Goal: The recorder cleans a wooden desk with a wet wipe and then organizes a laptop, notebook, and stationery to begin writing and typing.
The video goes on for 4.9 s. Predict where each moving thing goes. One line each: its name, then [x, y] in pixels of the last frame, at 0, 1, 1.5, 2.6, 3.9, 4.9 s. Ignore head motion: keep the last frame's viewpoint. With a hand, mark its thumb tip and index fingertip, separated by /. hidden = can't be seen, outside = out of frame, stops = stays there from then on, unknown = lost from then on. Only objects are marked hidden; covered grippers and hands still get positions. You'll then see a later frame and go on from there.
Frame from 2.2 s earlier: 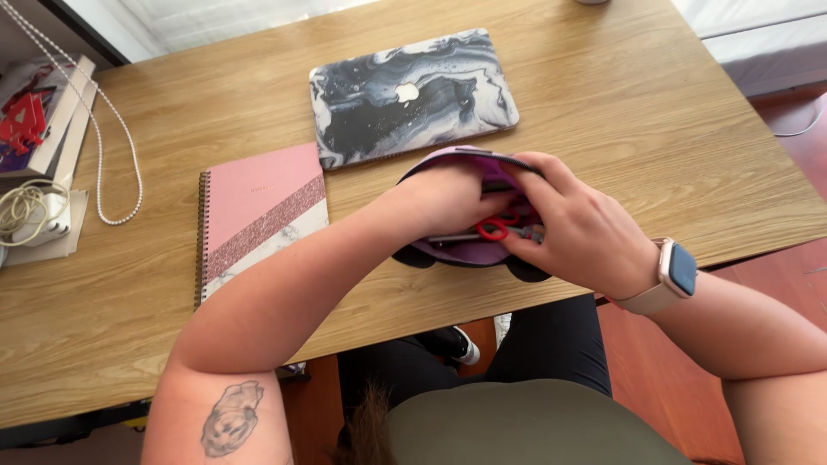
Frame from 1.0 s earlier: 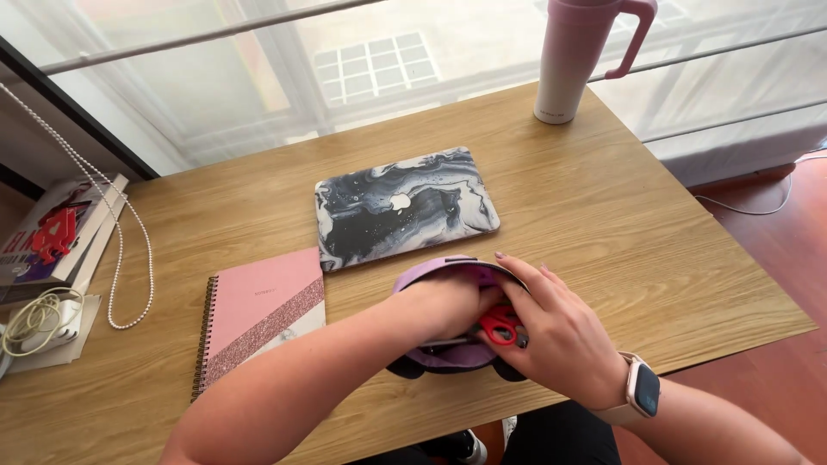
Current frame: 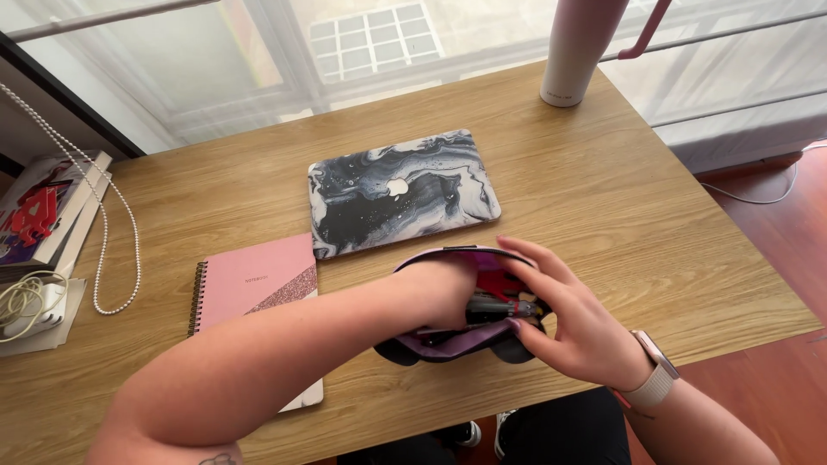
purple pencil pouch: [465, 307] [456, 280] [471, 279] [471, 279] [249, 139] [215, 125]
bunch of pens and red scissors: [491, 300] [474, 274] [418, 218] [438, 238] hidden hidden
grey pen with red accents: hidden hidden hidden [648, 125] [571, 234] [536, 245]
left hand: [458, 329]/[460, 307] [450, 285]/[447, 265] [436, 260]/[444, 239] [441, 269]/[444, 243] [193, 102]/[212, 90] [183, 109]/[192, 91]
right hand: [516, 323]/[501, 260] [511, 287]/[518, 257] [519, 290]/[513, 260] [725, 86]/[688, 87] [543, 224]/[556, 235] [512, 236]/[528, 250]

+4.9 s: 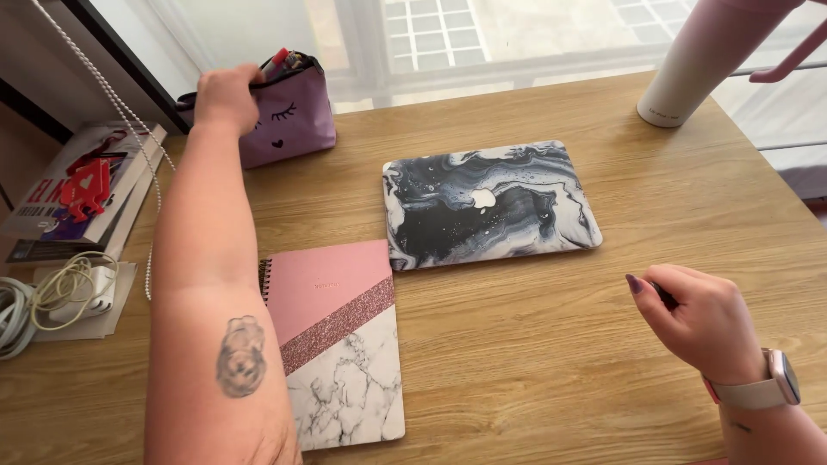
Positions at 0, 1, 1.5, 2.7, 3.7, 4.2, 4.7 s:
purple pencil pouch: [278, 116] [291, 132] stops
grey pen with red accents: [663, 294] [575, 378] [529, 421] [549, 191] [578, 289] [561, 322] [560, 323]
pink and marble spiral notebook: [329, 341] [329, 341] [388, 437] [493, 395] [415, 355] [426, 357] [437, 356]
laptop with marble-pattern cover: [486, 201] [486, 201] [486, 201] [509, 180] [534, 210] stops
left hand: [249, 98]/[260, 79] [379, 347]/[372, 284] outside [479, 427]/[484, 409] [249, 429]/[266, 416] [249, 396]/[236, 370] [433, 396]/[423, 362]
right hand: [635, 281]/[649, 297] [566, 333]/[580, 336] [509, 436]/[500, 389] [529, 198]/[529, 166] [563, 301]/[556, 271] [532, 371]/[553, 268] [531, 373]/[552, 298]

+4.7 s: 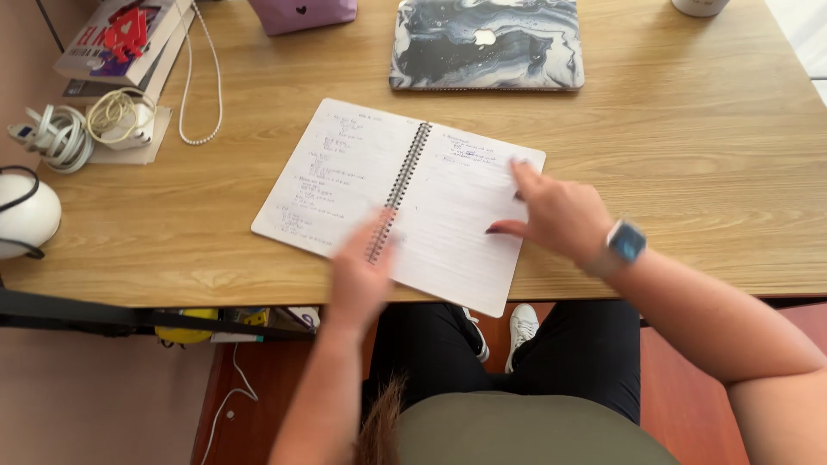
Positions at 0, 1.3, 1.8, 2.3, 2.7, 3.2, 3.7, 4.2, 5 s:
grey pen with red accents: [519, 195] [457, 250] [165, 260] [433, 179] [483, 218] [323, 188] [357, 152] [360, 174] [361, 175]
grey pen cap: hidden [503, 275] [553, 308] [525, 258] [513, 260] hidden hidden hidden hidden
pink and marble spiral notebook: [401, 194] [404, 201] [404, 201] [404, 201] [404, 201] [398, 199] [367, 193] stops
left hand: [397, 239]/[392, 211] [412, 242]/[412, 203] [197, 228]/[225, 212] [467, 168]/[447, 154] [509, 221]/[505, 221] [318, 150]/[370, 156] [411, 162]/[409, 147] [406, 191]/[399, 185] [406, 193]/[397, 187]
right hand: [486, 233]/[517, 177] [516, 284]/[510, 285] [570, 313]/[550, 322] [528, 271]/[521, 263] [518, 270]/[511, 284] [502, 324]/[454, 284] [393, 342]/[357, 296] [453, 308]/[444, 257] [455, 306]/[444, 260]

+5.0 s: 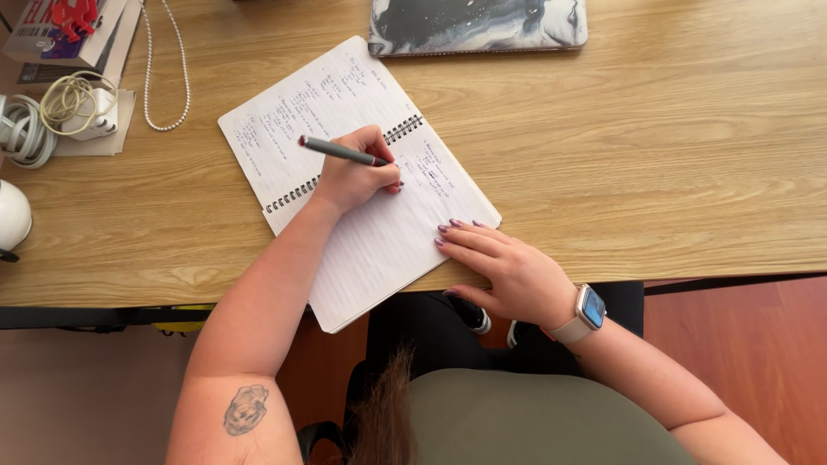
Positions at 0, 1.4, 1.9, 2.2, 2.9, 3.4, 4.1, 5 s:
grey pen with red accents: [346, 152] [352, 150] [314, 180] [300, 208] [221, 140] [252, 110] [262, 128] [262, 128]
pink and marble spiral notebook: [349, 172] [349, 172] [339, 178] [317, 186] [224, 153] [220, 145] stops
laptop with marble-pattern cover: [478, 15] [478, 15] [478, 15] [478, 15] [478, 15] [478, 15] outside [491, 23]
left hand: [397, 170]/[386, 164] [401, 177]/[389, 168] [347, 134]/[359, 128] [320, 188]/[316, 157] [221, 122]/[199, 107] [265, 120]/[240, 149] [411, 63]/[346, 15] [422, 148]/[414, 102]
right hand: [454, 291]/[440, 243] [453, 291]/[441, 245] [423, 304]/[407, 252] [369, 304]/[343, 278] [332, 207]/[312, 162] [349, 189]/[319, 155] [463, 59]/[454, 29] outside

